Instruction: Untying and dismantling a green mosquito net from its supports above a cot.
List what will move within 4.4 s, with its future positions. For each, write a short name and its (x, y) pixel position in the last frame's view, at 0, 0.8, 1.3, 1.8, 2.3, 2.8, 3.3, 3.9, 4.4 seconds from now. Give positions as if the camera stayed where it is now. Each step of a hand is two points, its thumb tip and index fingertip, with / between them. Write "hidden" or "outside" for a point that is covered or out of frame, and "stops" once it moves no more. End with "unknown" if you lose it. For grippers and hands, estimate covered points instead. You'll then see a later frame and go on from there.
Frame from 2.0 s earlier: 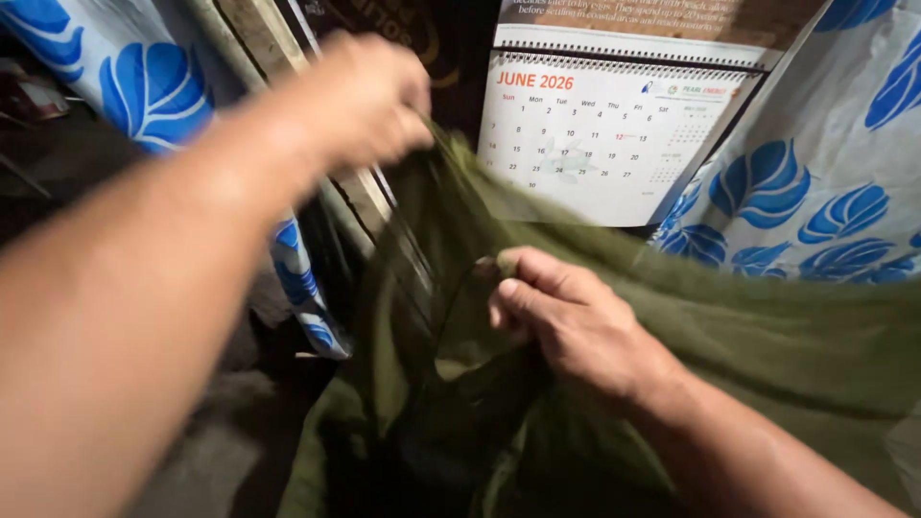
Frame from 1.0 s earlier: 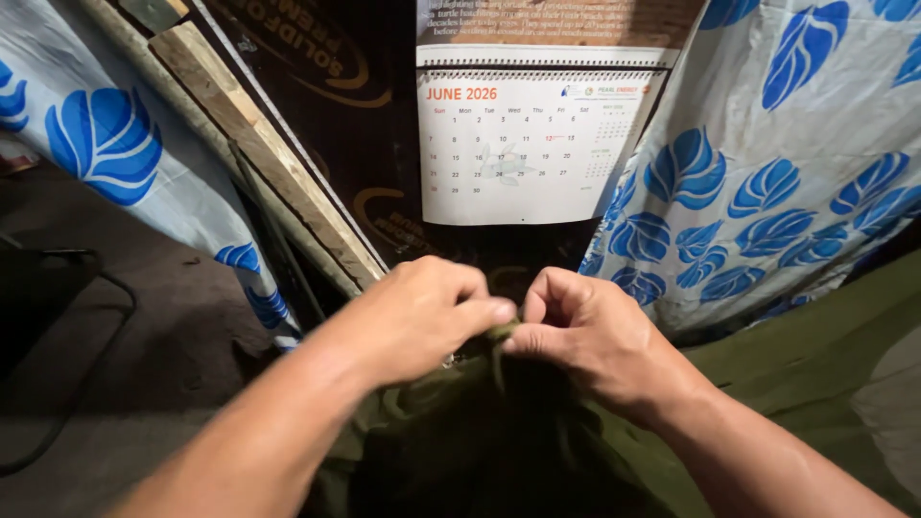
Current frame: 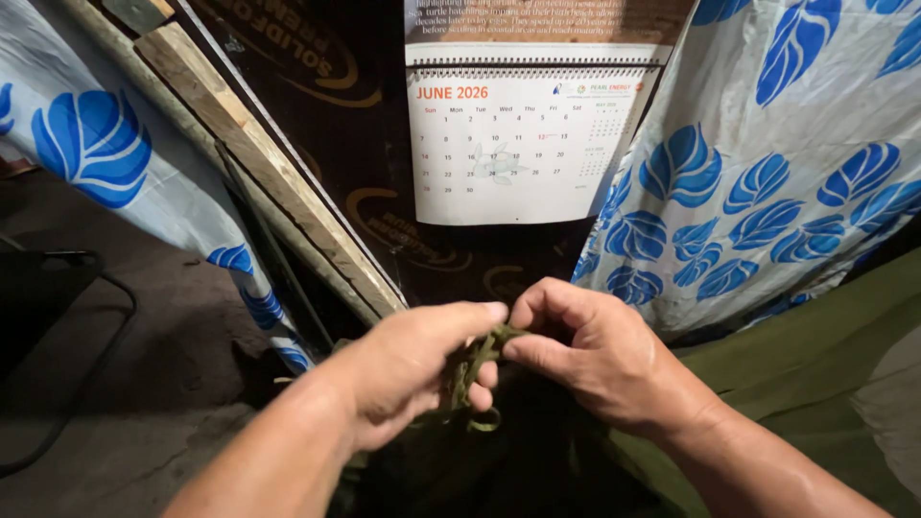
green mosquito net: (511, 439) (522, 446) (526, 442) (526, 449) (543, 415) (552, 413) (542, 446) (549, 410) (681, 424)
left hand: (487, 319)/(499, 340) (496, 342)/(503, 343) (491, 356)/(503, 344) (493, 352)/(492, 353) (472, 347)/(474, 362) (512, 416)/(496, 384) (531, 345)/(526, 348) (523, 331)/(500, 281) (400, 475)/(410, 444)
right hand: (512, 346)/(518, 338) (494, 375)/(515, 350) (526, 330)/(523, 325) (513, 325)/(509, 324) (605, 219)/(609, 215) (580, 228)/(585, 223) (536, 349)/(523, 356) (574, 340)/(547, 317) (841, 222)/(808, 211)

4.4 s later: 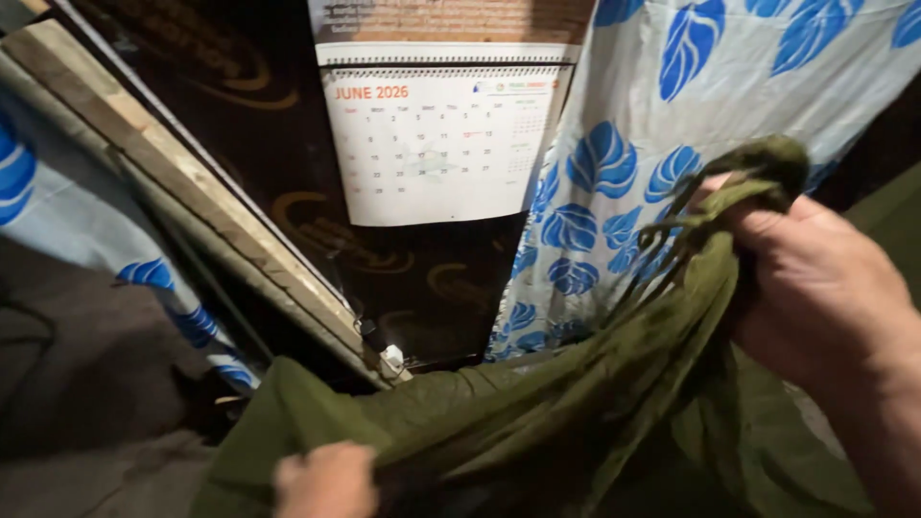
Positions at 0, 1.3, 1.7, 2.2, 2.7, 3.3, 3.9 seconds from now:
green mosquito net: (619, 403) (537, 403) (544, 449) (539, 379) (505, 379) (481, 415) (529, 466)
left hand: (359, 489)/(368, 456) (403, 386)/(397, 388) (580, 275)/(573, 275) (377, 455)/(389, 381) (351, 317)/(380, 265) (352, 398)/(334, 386) (508, 385)/(483, 354)
right hand: (734, 201)/(706, 193) (631, 313)/(610, 294) (530, 386)/(517, 355) (583, 309)/(558, 304) (587, 303)/(564, 296) (508, 374)/(497, 370) (495, 422)/(475, 356)

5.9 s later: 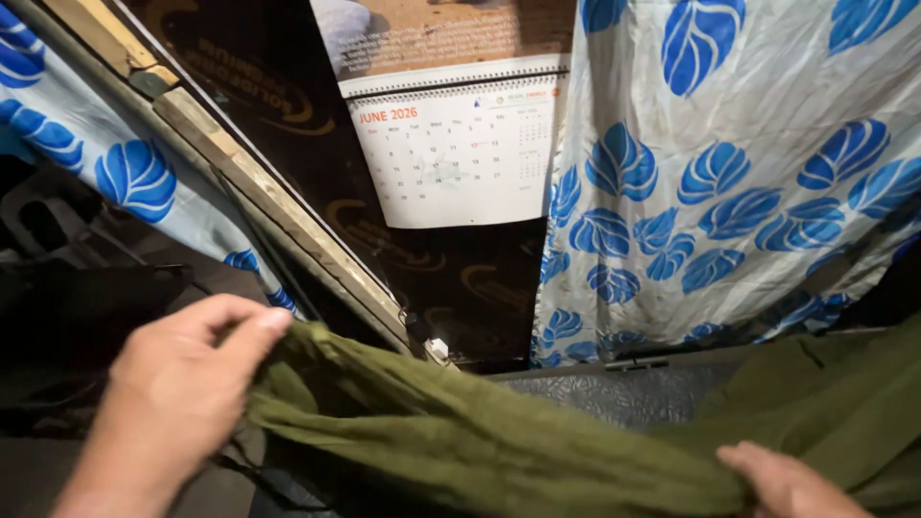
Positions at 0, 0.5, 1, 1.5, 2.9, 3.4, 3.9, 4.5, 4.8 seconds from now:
green mosquito net: (532, 446) (448, 444) (424, 446) (470, 457) (446, 433) (477, 418) (513, 421) (476, 427) (445, 428)
left hand: (274, 316)/(272, 323) (387, 339)/(391, 343) (319, 363)/(338, 333) (332, 391)/(339, 386) (226, 322)/(235, 326) (174, 312)/(177, 310) (240, 326)/(242, 324) (200, 326)/(198, 322) (144, 327)/(145, 322)
right hand: (751, 467)/(719, 468) (460, 420)/(465, 362) (477, 386)/(474, 370) (521, 356)/(528, 356) (534, 398)/(526, 360) unknown

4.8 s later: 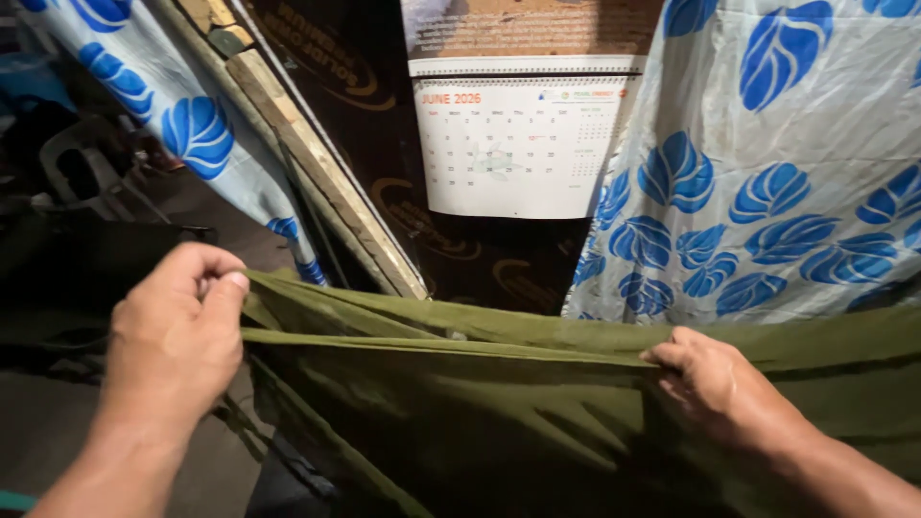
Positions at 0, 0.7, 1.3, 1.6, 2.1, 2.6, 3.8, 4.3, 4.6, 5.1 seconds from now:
green mosquito net: (504, 410) (472, 394) (488, 415) (514, 412) (774, 451) (882, 481) (868, 478) (866, 432) (893, 432) outside
left hand: (239, 276)/(236, 273) (157, 258)/(154, 255) (150, 275)/(149, 271) (186, 290)/(190, 282) (765, 388)/(708, 389) (863, 410)/(810, 379) (802, 383)/(790, 394) (785, 337)/(772, 340) (743, 329)/(727, 328) (750, 332)/(721, 322)
right hand: (655, 379)/(643, 356) (639, 378)/(607, 339) (704, 382)/(701, 364) (770, 391)/(772, 379) (792, 388)/(778, 363) (825, 383)/(803, 364) (815, 416)/(816, 396) (904, 426)/(892, 402) outside outside

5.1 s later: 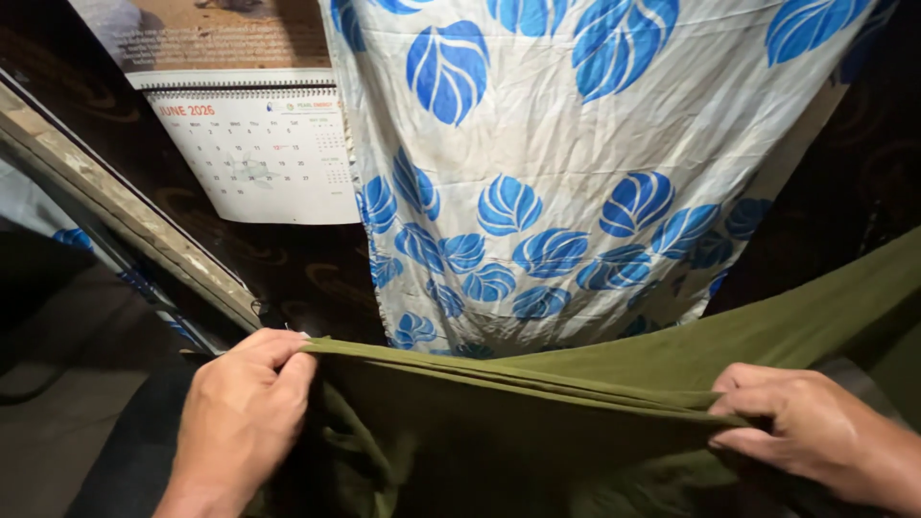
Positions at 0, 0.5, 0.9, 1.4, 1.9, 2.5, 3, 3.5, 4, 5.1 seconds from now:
green mosquito net: (532, 432) (594, 436) (617, 436) (773, 455) outside outside outside outside outside outside
left hand: (303, 349)/(306, 338) (301, 344)/(299, 340) (353, 342)/(342, 334) (624, 352)/(629, 351) outside/(848, 387) (896, 414)/(865, 409) (863, 384)/(835, 375) outside/(903, 381) outside outside
right hand: (722, 446)/(722, 417) (829, 413)/(814, 391) (864, 409)/(840, 368) (899, 417)/(865, 378) (911, 408)/(875, 376) outside/(920, 409) outside outside outside outside

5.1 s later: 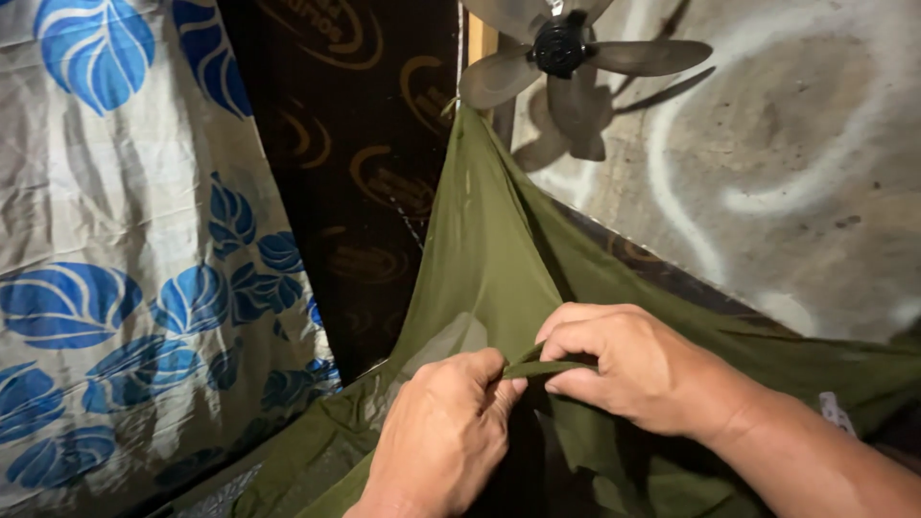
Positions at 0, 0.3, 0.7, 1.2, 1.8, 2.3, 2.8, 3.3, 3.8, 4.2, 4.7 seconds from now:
green mosquito net: (518, 338) (531, 337) (539, 337) (578, 330) (621, 338) (599, 339) (600, 345) (594, 339) (598, 344) (598, 342) (590, 340)
left hand: (521, 381)/(495, 390) (536, 377)/(508, 387) (519, 385)/(495, 381) (681, 381)/(663, 373) (785, 415)/(753, 400) (773, 420)/(740, 403) (767, 420)/(739, 408) (769, 422)/(740, 411) (776, 428)/(746, 410) (761, 425)/(735, 411) (762, 424)/(733, 413)
right hand: (557, 386)/(547, 361) (584, 390)/(568, 351) (701, 408)/(695, 379) (821, 449)/(832, 432) outside (919, 416)/outside outside outside outside outside outside

